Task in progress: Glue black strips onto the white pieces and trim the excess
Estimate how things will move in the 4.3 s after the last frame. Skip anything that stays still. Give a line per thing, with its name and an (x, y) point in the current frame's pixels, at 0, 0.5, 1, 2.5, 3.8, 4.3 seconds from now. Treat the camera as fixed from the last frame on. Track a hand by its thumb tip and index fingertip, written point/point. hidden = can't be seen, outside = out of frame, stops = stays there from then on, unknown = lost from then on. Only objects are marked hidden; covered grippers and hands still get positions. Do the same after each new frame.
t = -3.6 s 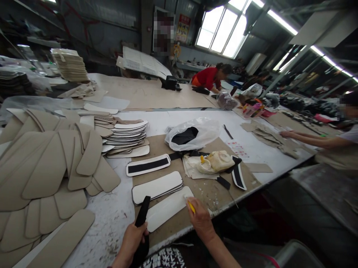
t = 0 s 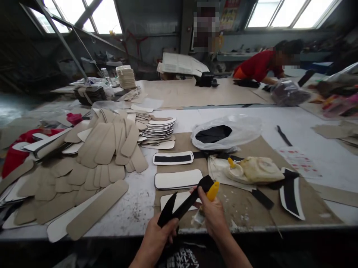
yellow-handled glue brush: (212, 192) (236, 192) (170, 200) (210, 191) stops
bunch of black strips: (167, 212) (134, 215) (153, 198) (158, 191) stops
white rounded piece: (180, 201) (180, 201) (180, 201) (185, 197) stops
black strip: (190, 199) (231, 202) (175, 206) (184, 200) stops
left hand: (177, 217)/(174, 226) (141, 221)/(139, 233) (159, 204)/(157, 212) (164, 201)/(162, 210) stops
right hand: (199, 187)/(198, 189) (223, 198)/(227, 203) (172, 204)/(174, 204) (208, 195)/(208, 197) stops

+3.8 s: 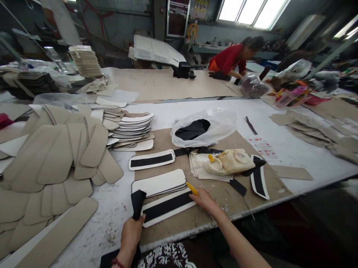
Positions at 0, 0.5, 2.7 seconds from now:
yellow-handled glue brush: (192, 188) (192, 189) (192, 170)
right hand: (191, 196)/(192, 197) (191, 195)/(192, 197) (188, 171)/(190, 176)

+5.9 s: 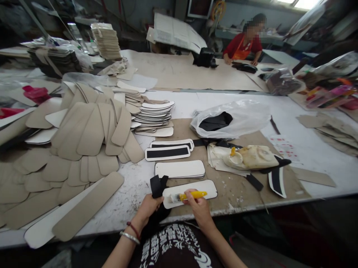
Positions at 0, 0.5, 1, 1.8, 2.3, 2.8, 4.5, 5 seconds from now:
yellow-handled glue brush: (189, 196) (220, 194) (240, 196) (147, 195) (175, 180) (208, 163) (195, 194) (221, 187)
bunch of black strips: (158, 188) (157, 189) (158, 188) (139, 192) (140, 198) (140, 205) hidden hidden
black strip: hidden hidden hidden hidden hidden (174, 189) (177, 190) (208, 183)
left hand: (165, 197)/(160, 204) (165, 197)/(160, 206) (166, 195)/(163, 205) (144, 201)/(147, 202) unknown
right hand: (188, 192)/(185, 193) (216, 191)/(214, 190) (235, 194)/(232, 189) (135, 207)/(144, 202) unknown

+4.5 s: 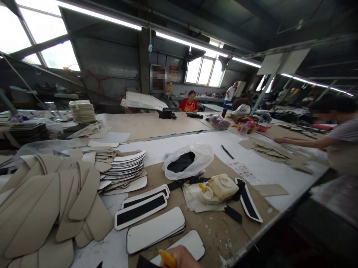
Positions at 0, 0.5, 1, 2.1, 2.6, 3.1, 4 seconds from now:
yellow-handled glue brush: (167, 259) (194, 238) outside outside (176, 252) (194, 235) (192, 236)
white rounded piece: (182, 247) (182, 247) (182, 247) (182, 247) (177, 253) (171, 258) (171, 263)
black strip: (147, 263) (182, 238) outside outside outside (170, 260) (171, 264)
right hand: outside (192, 248)/(199, 253) outside outside (183, 188)/(181, 187) (193, 241)/(193, 239) (192, 241)/(192, 242)

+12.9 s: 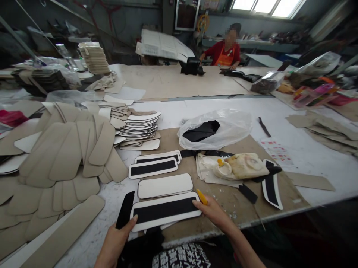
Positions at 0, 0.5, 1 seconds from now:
yellow-handled glue brush: (202, 198) (191, 179) (193, 182)
bunch of black strips: (125, 211) (131, 189) hidden
white rounded piece: (166, 211) (165, 185) (165, 186)
black strip: (166, 211) (165, 185) (165, 186)
left hand: (138, 214)/(134, 220) (136, 191)/(134, 196) unknown
right hand: (193, 200)/(195, 205) (189, 181)/(193, 183) (191, 184)/(195, 186)

